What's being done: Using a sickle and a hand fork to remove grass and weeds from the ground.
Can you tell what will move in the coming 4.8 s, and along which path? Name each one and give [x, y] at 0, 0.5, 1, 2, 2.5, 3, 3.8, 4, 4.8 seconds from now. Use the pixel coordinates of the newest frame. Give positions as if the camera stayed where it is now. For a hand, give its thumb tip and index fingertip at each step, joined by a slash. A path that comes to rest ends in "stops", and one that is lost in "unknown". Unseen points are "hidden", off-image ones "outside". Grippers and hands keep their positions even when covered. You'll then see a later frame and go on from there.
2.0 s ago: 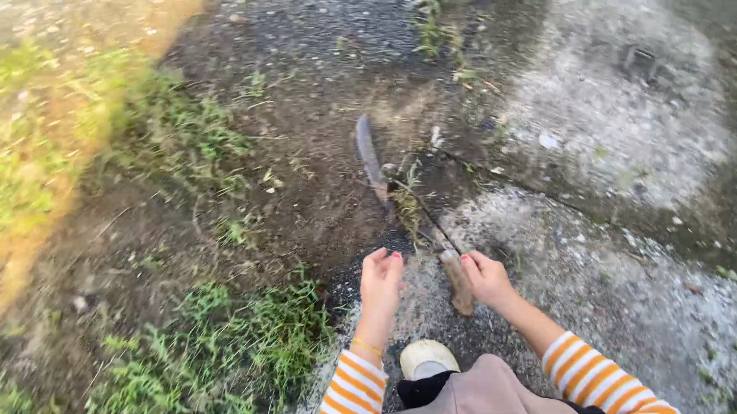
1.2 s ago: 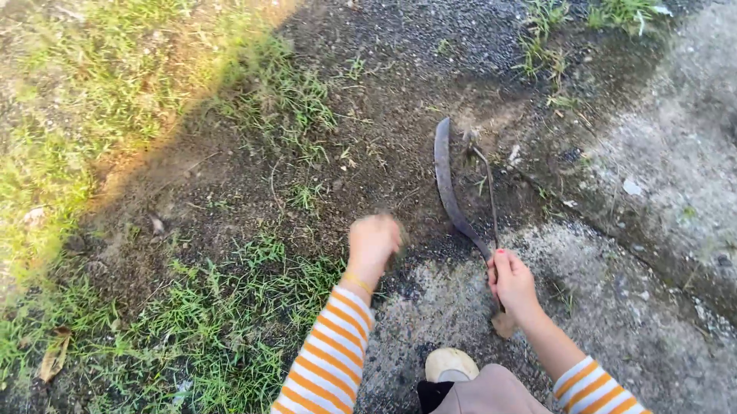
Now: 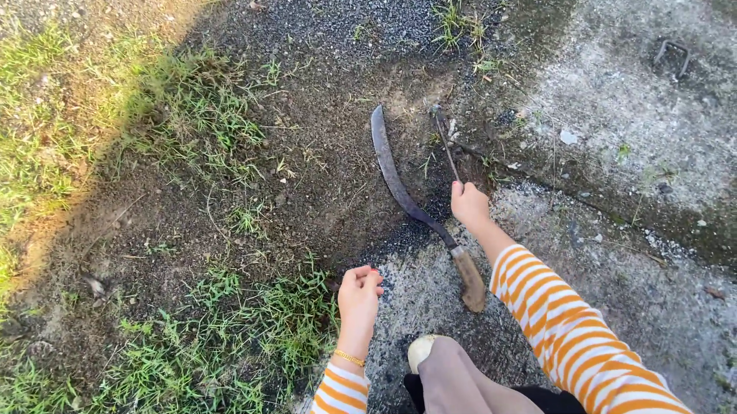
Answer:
thin metal hand fork: [449, 158] [454, 184] [464, 222] [451, 238] [391, 220] [386, 256] [425, 199] [457, 206] [520, 215]
small bunch of grass and roots: hidden hidden hidden [429, 200] [351, 183] [321, 208] hidden hidden hidden
left hand: [372, 277]/[372, 271] [370, 269]/[367, 267] [382, 266]/[380, 263] [378, 275]/[375, 270] [348, 264]/[347, 259] [355, 214]/[353, 208] [294, 207]/[302, 208] [325, 227]/[332, 222] [376, 256]/[382, 253]
right hand: [457, 184]/[463, 196] [457, 192]/[458, 208] [475, 259]/[478, 275] [462, 267]/[458, 293] [420, 258]/[418, 267] [405, 277]/[401, 299] [437, 234]/[432, 252] [463, 237]/[465, 251] [538, 239]/[540, 254]

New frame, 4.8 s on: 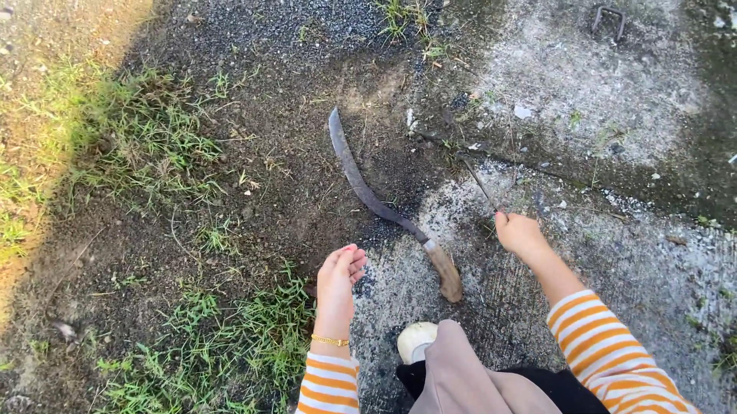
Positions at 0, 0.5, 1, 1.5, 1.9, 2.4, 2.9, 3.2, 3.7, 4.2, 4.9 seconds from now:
thin metal hand fork: [484, 191] [450, 187] [472, 190] [449, 184] [424, 191] [433, 182] [450, 183] [416, 202] [396, 181] [396, 196] [396, 196]
left hand: [349, 251]/[355, 247] [364, 243]/[369, 241] [353, 248]/[358, 246] [352, 251]/[358, 247] [358, 249]/[364, 247] [354, 251]/[359, 247] [349, 251]/[355, 247] [361, 249]/[367, 246] [347, 247]/[352, 245] [351, 248]/[360, 244] [357, 240]/[363, 239]
right hand: [503, 212]/[508, 225] [466, 214]/[477, 229] [489, 215]/[499, 227] [462, 209]/[475, 222] [440, 208]/[452, 221] [448, 208]/[462, 219] [463, 207]/[474, 222] [436, 213]/[449, 234] [413, 200]/[424, 212] [408, 144]/[424, 132] [439, 160]/[439, 160]

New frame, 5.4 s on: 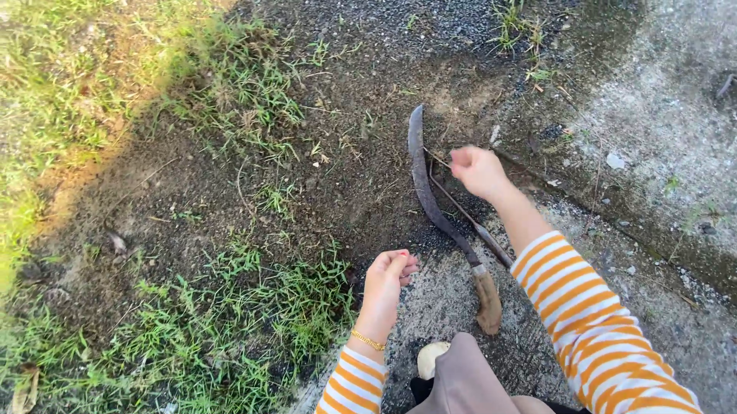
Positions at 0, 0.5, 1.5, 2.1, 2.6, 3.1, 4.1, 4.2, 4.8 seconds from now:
curved sickle with wooden handle: [438, 219] [438, 219] [438, 219] [438, 219] [438, 219] [438, 219] [498, 189] [544, 169] [558, 140]
thin metal hand fork: [463, 212] [459, 208] [402, 220] [406, 214] [411, 217] [367, 258] [373, 238] [386, 236] [422, 217]
left hand: [404, 255]/[408, 255] [396, 264]/[400, 261] [349, 206]/[333, 197] [363, 227]/[365, 237] [317, 220]/[287, 205] [400, 304]/[391, 299] [397, 290]/[395, 282] [409, 288]/[406, 282] [442, 271]/[438, 263]
right hand: [455, 170]/[452, 159] [486, 245]/[496, 241] [438, 278]/[445, 282] [431, 273]/[439, 280] [430, 267]/[437, 275] [428, 283]/[434, 269] [506, 267]/[516, 250] [531, 236]/[544, 220] [533, 206]/[542, 198]

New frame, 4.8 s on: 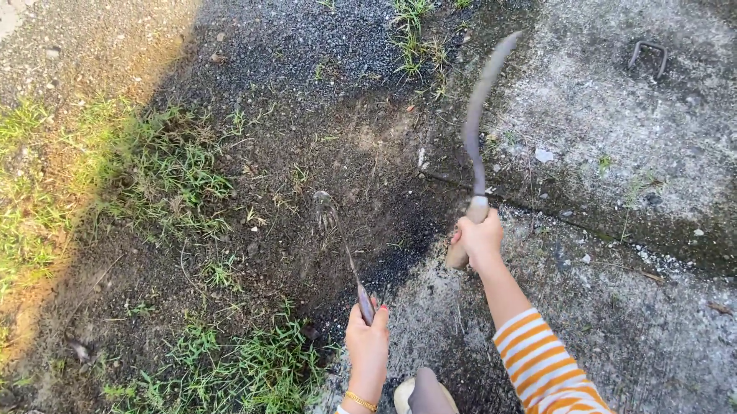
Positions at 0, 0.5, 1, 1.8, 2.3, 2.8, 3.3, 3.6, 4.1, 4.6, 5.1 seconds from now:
curved sickle with wooden handle: [473, 153] [434, 155] [436, 167] [447, 185] [444, 155] outside [426, 97] outside [456, 72] [447, 100] [446, 101]
thin metal hand fork: [351, 262] [358, 250] [343, 255] [327, 199] [360, 167] [316, 134] [366, 119] [365, 123] [362, 135] [371, 131] [377, 127]
left hand: [383, 311]/[380, 303] [389, 300]/[386, 292] [375, 303]/[370, 293] [371, 233]/[365, 233] [401, 164]/[396, 173] [350, 138]/[350, 141] [406, 153]/[403, 155] [405, 157]/[400, 157] [402, 168]/[399, 169] [410, 168]/[406, 168] [416, 162]/[411, 162]
right hand: [465, 223]/[472, 213] [440, 228]/[444, 215] [433, 226]/[438, 219] [452, 253]/[456, 242] [483, 234]/[493, 225] outside [452, 177]/[451, 168] [535, 82]/[553, 70] [473, 167]/[473, 155] [451, 183]/[451, 172] [444, 182]/[447, 171]

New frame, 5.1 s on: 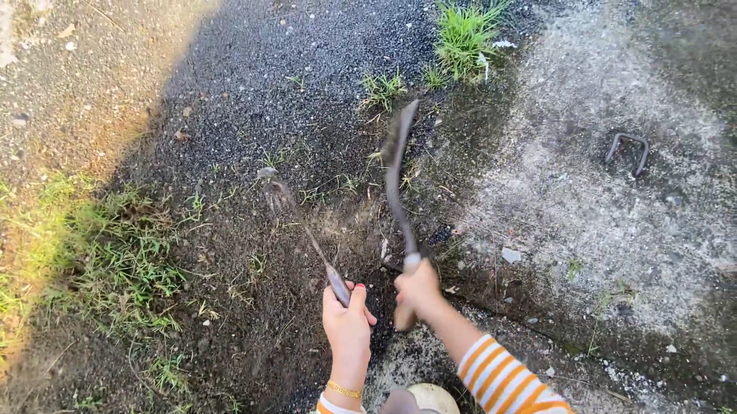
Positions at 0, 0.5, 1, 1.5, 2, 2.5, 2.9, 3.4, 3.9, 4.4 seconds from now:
curved sickle with wooden handle: [398, 213] [493, 156] [515, 145] [398, 187] [401, 197] [379, 212] [459, 169] [504, 153] [400, 163] [377, 187]
thin metal hand fork: [317, 246] [306, 254] [304, 254] [298, 253] [297, 255] [298, 255] [290, 259] [285, 261] [280, 264] [289, 260]
left hand: [358, 288]/[354, 287] [348, 292]/[345, 290] [346, 295]/[342, 292] [341, 297]/[337, 296] [336, 300]/[333, 299] [340, 300]/[336, 298] [333, 300]/[329, 298] [329, 304]/[326, 302] [324, 306]/[321, 306] [330, 303]/[326, 302]
right hand: [403, 285]/[409, 269] [440, 229]/[459, 222] [463, 229]/[480, 214] [418, 266]/[420, 253] [407, 265]/[411, 252] [379, 279]/[383, 267] [416, 251]/[430, 240] [443, 234]/[460, 222] [403, 262]/[407, 243] [395, 273]/[396, 253]

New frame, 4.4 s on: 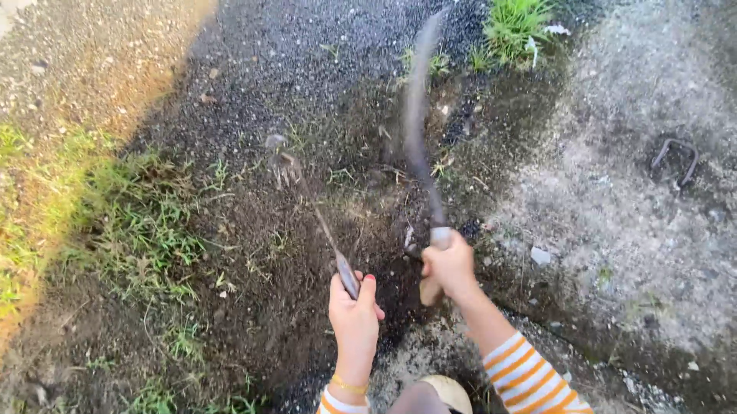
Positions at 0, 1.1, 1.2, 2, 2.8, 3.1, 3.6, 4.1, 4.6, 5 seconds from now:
curved sickle with wooden handle: [420, 167] [448, 185] [524, 157] [473, 165] [421, 205] [578, 142] [508, 128] [419, 171] [411, 171] [600, 119]
thin metal hand fork: [328, 232] [340, 232] [337, 231] [335, 229] [342, 226] [331, 230] [337, 225] [336, 221] [336, 227] [335, 230]
small green grass tuft: [423, 63] [423, 63] [423, 63] [423, 63] [423, 63] [423, 63] [423, 63] [423, 63] [387, 75] [389, 85]
right hand: [430, 257]/[432, 238] [447, 259]/[450, 249] [483, 236]/[496, 228] [437, 247]/[443, 239] [428, 277]/[430, 261] [487, 219]/[508, 208] [474, 227]/[489, 215] [443, 253]/[441, 237] [416, 239]/[417, 231] [501, 183]/[526, 174]

